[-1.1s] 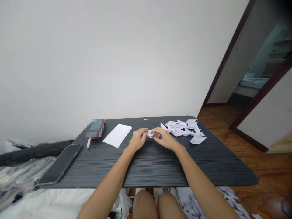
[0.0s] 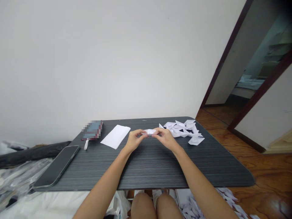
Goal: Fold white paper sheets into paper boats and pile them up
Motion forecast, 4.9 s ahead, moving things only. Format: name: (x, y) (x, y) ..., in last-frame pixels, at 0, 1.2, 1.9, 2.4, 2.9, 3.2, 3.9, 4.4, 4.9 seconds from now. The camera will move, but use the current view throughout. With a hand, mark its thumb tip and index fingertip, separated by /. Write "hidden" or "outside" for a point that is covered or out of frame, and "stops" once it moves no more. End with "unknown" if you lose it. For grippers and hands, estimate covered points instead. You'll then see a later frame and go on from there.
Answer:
white paper boat: (151, 132) (149, 138) (148, 137) (149, 137) (158, 133) stops
left hand: (148, 136)/(148, 134) (151, 139)/(150, 142) (142, 131)/(143, 136) (141, 133)/(142, 136) (128, 133)/(124, 128) (127, 133)/(130, 126) (126, 132)/(128, 128) (126, 130)/(127, 128) (128, 131)/(128, 128)
right hand: (153, 136)/(154, 137) (148, 140)/(149, 142) (153, 135)/(150, 136) (153, 139)/(149, 132) (161, 134)/(159, 130) (165, 129)/(165, 128) (163, 130)/(160, 130) stops

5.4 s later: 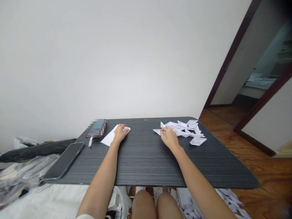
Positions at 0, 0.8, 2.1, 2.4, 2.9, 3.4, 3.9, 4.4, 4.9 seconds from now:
stack of white paper sheets: (113, 135) (106, 138) (121, 138) (133, 129) (140, 127) (141, 127) (141, 128) (130, 137) (117, 133)
single white paper sheet: hidden hidden hidden hidden hidden hidden hidden (127, 116) (140, 122)
left hand: (129, 129)/(128, 127) (127, 129)/(119, 127) (126, 125)/(125, 120) (138, 128)/(139, 124) (143, 131)/(144, 126) (143, 131)/(145, 127) (142, 131)/(144, 129) (119, 120)/(121, 120) (132, 123)/(134, 125)
right hand: (162, 131)/(160, 131) (160, 133)/(158, 134) (134, 135)/(133, 136) (142, 130)/(141, 130) (146, 127)/(144, 126) (145, 127)/(144, 127) (145, 129)/(143, 129) (138, 134)/(140, 139) (146, 127)/(144, 128)

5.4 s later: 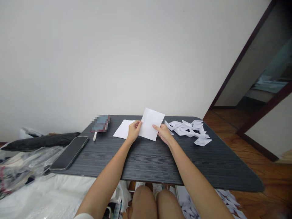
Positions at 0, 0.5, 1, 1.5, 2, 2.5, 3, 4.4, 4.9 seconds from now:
single white paper sheet: (151, 124) (152, 126) (146, 127) (143, 137) (147, 131) (145, 134) (149, 133) (148, 135) (147, 132)
left hand: (142, 123)/(143, 124) (137, 118)/(144, 121) (141, 123)/(142, 125) (147, 127)/(148, 129) (146, 128)/(147, 131) (147, 126)/(148, 123) (147, 124)/(148, 126) (145, 124)/(145, 126) (143, 122)/(142, 126)
right hand: (153, 125)/(152, 123) (156, 125)/(154, 121) (156, 129)/(150, 123) (151, 130)/(151, 132) (155, 130)/(156, 134) (153, 130)/(153, 134) (154, 124)/(154, 130) (154, 125)/(154, 127) (151, 129)/(150, 133)

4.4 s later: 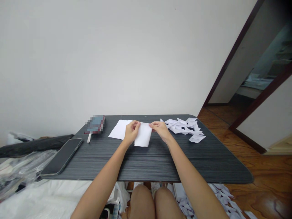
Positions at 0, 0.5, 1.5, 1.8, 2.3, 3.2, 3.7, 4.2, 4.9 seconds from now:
single white paper sheet: (143, 134) (142, 132) (140, 131) (145, 127) (145, 129) (149, 126) (147, 132) (147, 133) (147, 136)
left hand: (141, 124)/(140, 126) (138, 122)/(137, 125) (135, 121)/(134, 124) (140, 125)/(139, 126) (139, 126)/(141, 125) (145, 128)/(147, 129) (147, 127)/(148, 126) (146, 127)/(147, 126) (144, 128)/(144, 132)
right hand: (149, 124)/(149, 126) (146, 129)/(146, 132) (146, 130)/(145, 131) (150, 127)/(149, 127) (152, 126)/(149, 124) (154, 122)/(154, 120) (150, 126)/(150, 125) (150, 127)/(149, 126) (147, 129)/(147, 132)

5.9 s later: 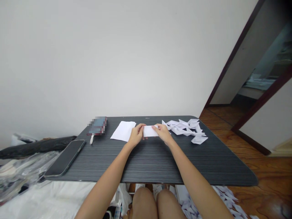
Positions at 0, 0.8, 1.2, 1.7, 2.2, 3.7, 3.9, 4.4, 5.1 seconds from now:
left hand: (144, 127)/(147, 126) (149, 130)/(150, 131) (146, 127)/(148, 128) (149, 129)/(149, 128) (151, 130)/(150, 125) (148, 128)/(148, 133) (148, 129)/(149, 134) (148, 129)/(149, 128) (145, 127)/(147, 129)
right hand: (151, 126)/(152, 129) (155, 124)/(154, 121) (154, 127)/(154, 127) (156, 124)/(156, 126) (154, 125)/(156, 125) (152, 130)/(150, 132) (152, 131)/(151, 135) (153, 130)/(148, 129) (154, 131)/(150, 131)

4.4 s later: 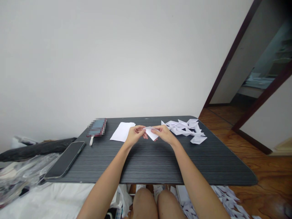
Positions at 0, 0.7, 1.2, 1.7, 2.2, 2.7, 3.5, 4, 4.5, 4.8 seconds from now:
single white paper sheet: (152, 133) (152, 133) (152, 134) (151, 135) (151, 137) (150, 130) (147, 139) (149, 140) (148, 136) (147, 136)
left hand: (147, 130)/(148, 128) (144, 127)/(146, 130) (147, 129)/(147, 134) (148, 130)/(148, 135) (149, 132)/(148, 137) (146, 129)/(149, 126) (146, 132)/(145, 131) (150, 145)/(152, 140) unknown
right hand: (152, 131)/(147, 129) (153, 131)/(149, 132) (152, 133)/(149, 134) (150, 132)/(148, 130) (149, 131)/(148, 135) (151, 129)/(150, 127) (148, 134)/(149, 135) (151, 135)/(150, 135) (149, 139)/(146, 137) (149, 138)/(145, 137)

